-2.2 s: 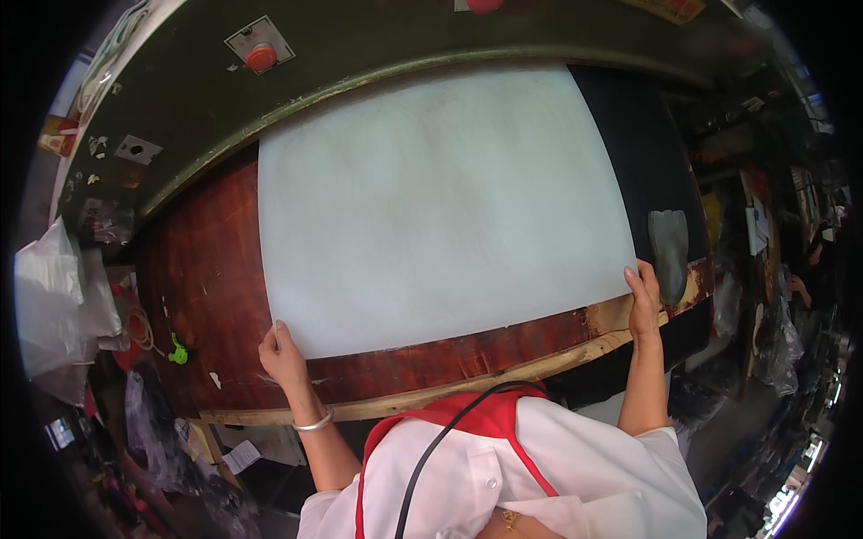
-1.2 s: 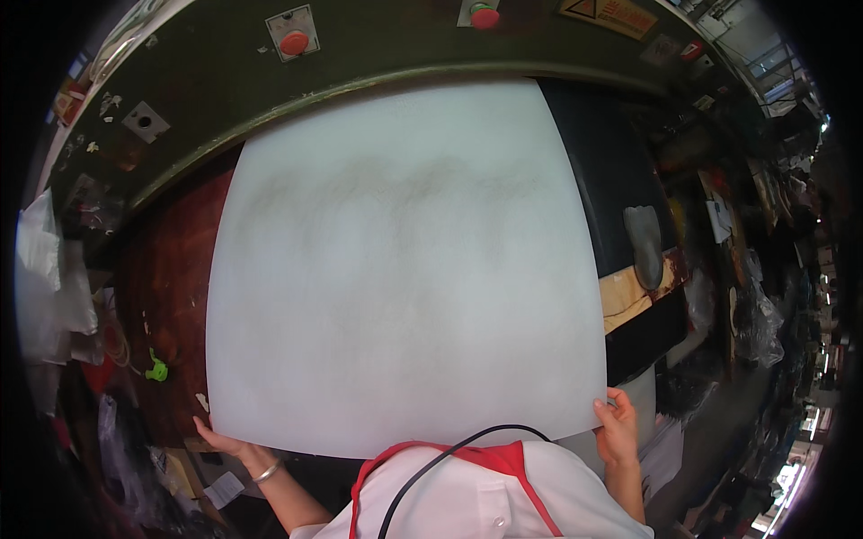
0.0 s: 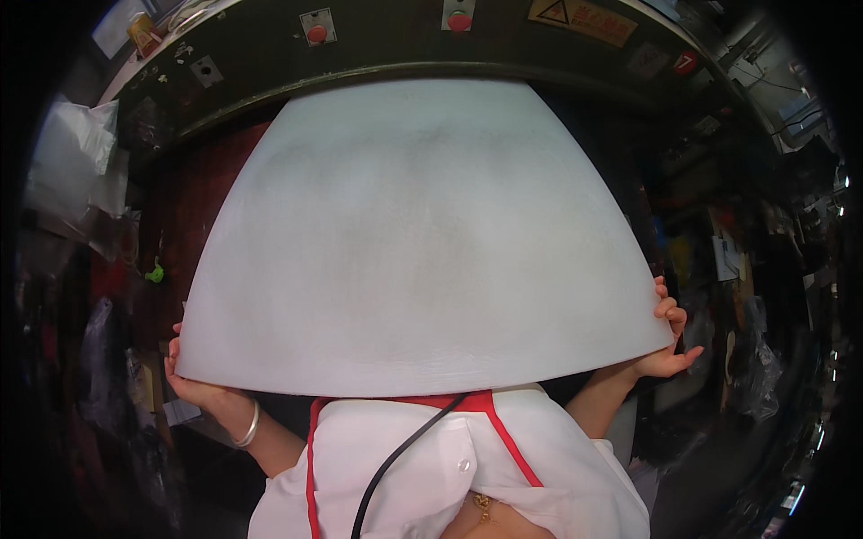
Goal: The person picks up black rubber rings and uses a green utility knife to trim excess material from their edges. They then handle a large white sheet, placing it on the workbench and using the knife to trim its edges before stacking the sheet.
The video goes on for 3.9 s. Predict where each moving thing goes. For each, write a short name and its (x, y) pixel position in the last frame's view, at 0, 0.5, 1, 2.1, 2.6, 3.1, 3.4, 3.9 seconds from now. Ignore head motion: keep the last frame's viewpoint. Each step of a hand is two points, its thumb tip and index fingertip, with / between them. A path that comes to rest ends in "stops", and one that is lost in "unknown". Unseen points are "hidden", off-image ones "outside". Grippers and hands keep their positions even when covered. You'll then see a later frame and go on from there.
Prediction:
stained white plastic board: (421, 229) (400, 259) (306, 203) outside outside (361, 4) (360, 5) outside
left hand: (168, 358)/(173, 360) (124, 351)/(126, 350) (43, 275)/(45, 253) unknown
right hand: (701, 347)/(674, 307) (695, 423)/(668, 384) (813, 276)/(802, 221) unknown

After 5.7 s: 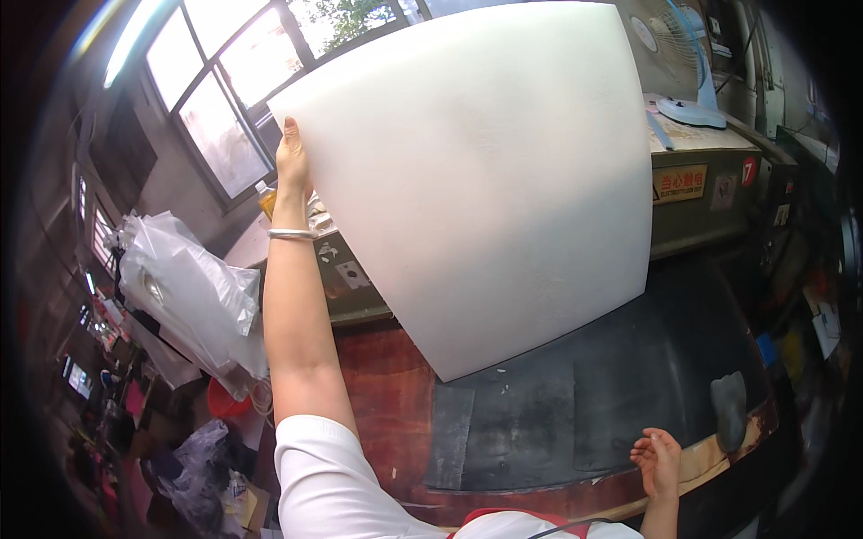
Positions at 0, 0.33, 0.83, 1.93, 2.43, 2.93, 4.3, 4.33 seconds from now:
stained white plastic board: (485, 175) (483, 191) (482, 234) (471, 189) (498, 221) (562, 308) (613, 523) (610, 524)
left hand: (289, 119)/(317, 120) (288, 115)/(314, 120) (274, 107)/(287, 122) (251, 126)/(266, 128) unknown
right hand: (655, 433)/(647, 431) (647, 435)/(640, 432) (644, 449)/(637, 445) (693, 420)/(685, 415) (829, 272)/(818, 244) (799, 207)/(795, 193) (740, 525)/(726, 509) (738, 525)/(725, 509)

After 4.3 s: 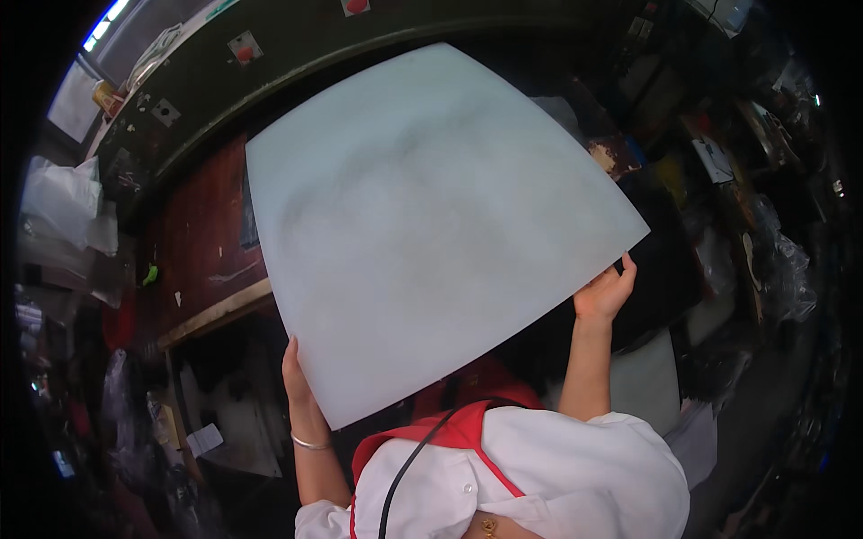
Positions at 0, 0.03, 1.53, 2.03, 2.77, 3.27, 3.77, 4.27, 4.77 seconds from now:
stained white plastic board: (425, 222) (425, 226) (430, 241) (422, 227) (479, 198) (575, 360) (598, 400) (616, 394) (616, 394)
left hand: (282, 340)/(302, 317) (290, 338)/(309, 320) (276, 273)/(264, 278) (275, 223)/(284, 234) (382, 169)/(370, 174) (587, 243)/(555, 228) (600, 325)/(596, 313) (479, 394)/(471, 389) (406, 454)/(397, 446)
right hand: (626, 253)/(596, 235) (624, 254)/(595, 236) (590, 178)/(586, 198) (567, 190)/(572, 218) (619, 315)/(612, 325) (610, 471)/(600, 474) (606, 493)/(601, 503) (533, 469)/(528, 471) (494, 470)/(508, 463)

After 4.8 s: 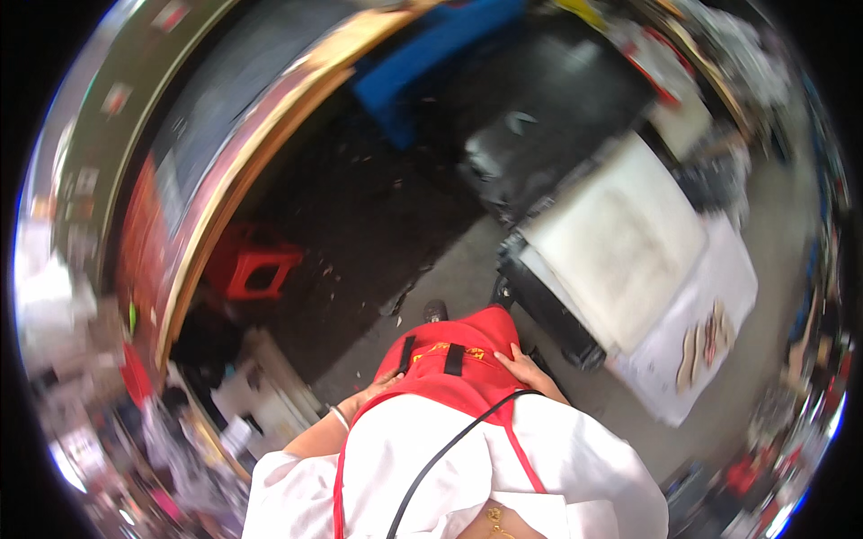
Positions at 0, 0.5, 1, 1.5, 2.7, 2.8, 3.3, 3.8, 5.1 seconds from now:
left hand: (397, 367)/(393, 364) (436, 389)/(438, 391) (443, 412)/(449, 407) (408, 423)/(415, 419) (335, 433)/(343, 432) (334, 439)/(341, 434) (332, 436)/(338, 428) (329, 413)/(334, 405) (334, 396)/(335, 387)
right hand: (495, 352)/(516, 341) (492, 299)/(506, 288) (435, 310)/(441, 297) (366, 349)/(372, 340) (321, 367)/(315, 363) (317, 365)/(311, 361) (316, 362)/(309, 359) (318, 362)/(308, 359) (300, 350)/(307, 343)

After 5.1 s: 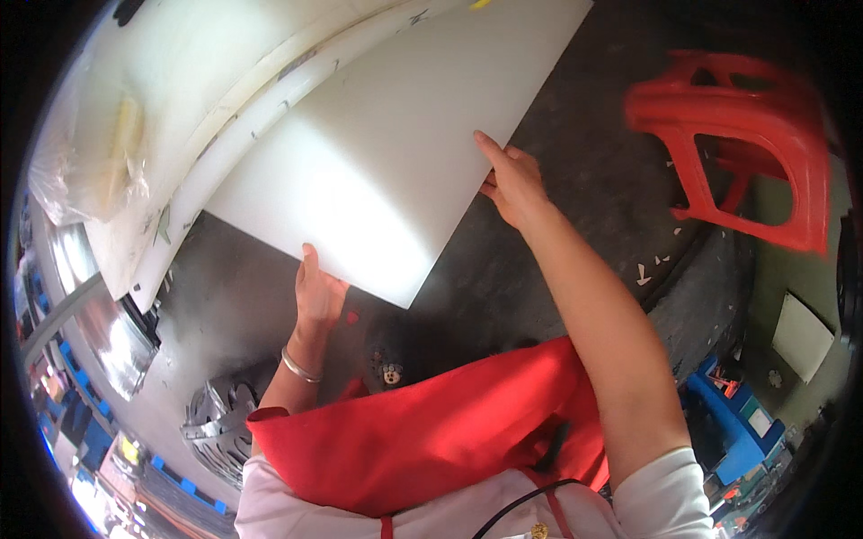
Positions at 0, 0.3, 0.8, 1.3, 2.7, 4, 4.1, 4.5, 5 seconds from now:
clean white plastic board: (371, 141) (372, 130) (391, 189) (467, 322) (509, 489) outside outside hidden hidden
left hand: (308, 244)/(332, 228) (303, 248)/(328, 228) (314, 340)/(338, 327) (383, 483)/(401, 476) (354, 537)/(370, 531) unknown
right hand: (475, 136)/(478, 144) (469, 133)/(465, 130) (483, 275)/(476, 268) (562, 480)/(554, 457) (673, 440)/(672, 434) outside unknown

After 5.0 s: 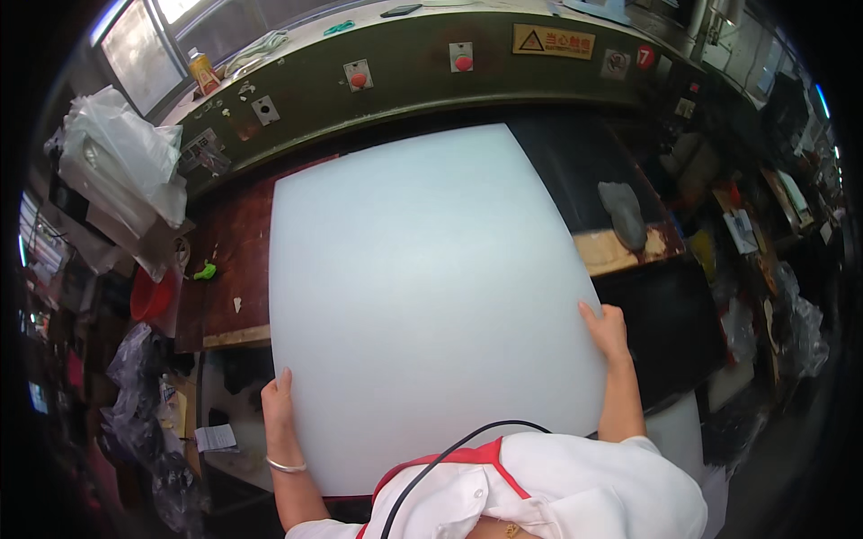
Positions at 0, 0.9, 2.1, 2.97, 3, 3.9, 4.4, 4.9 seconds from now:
clean white plastic board: (425, 296) (441, 219) (441, 206) (447, 202) stops
green-handled tool: (205, 272) (205, 272) (205, 272) (214, 274) (213, 275) (426, 223) (415, 227) (425, 163)
left hand: (285, 371)/(297, 385) (324, 202)/(313, 222) (322, 288)/(301, 281) (207, 281)/(210, 260) (207, 280)/(209, 259) (412, 210)/(394, 199) (407, 232)/(397, 226) (423, 175)/(408, 177)
right hand: (580, 307)/(592, 323) (549, 144)/(573, 154) (551, 199)/(561, 183) (404, 253)/(415, 227) (401, 254)/(411, 228) (563, 255)/(579, 245) (534, 200)/(545, 190) (524, 186)/(531, 182)

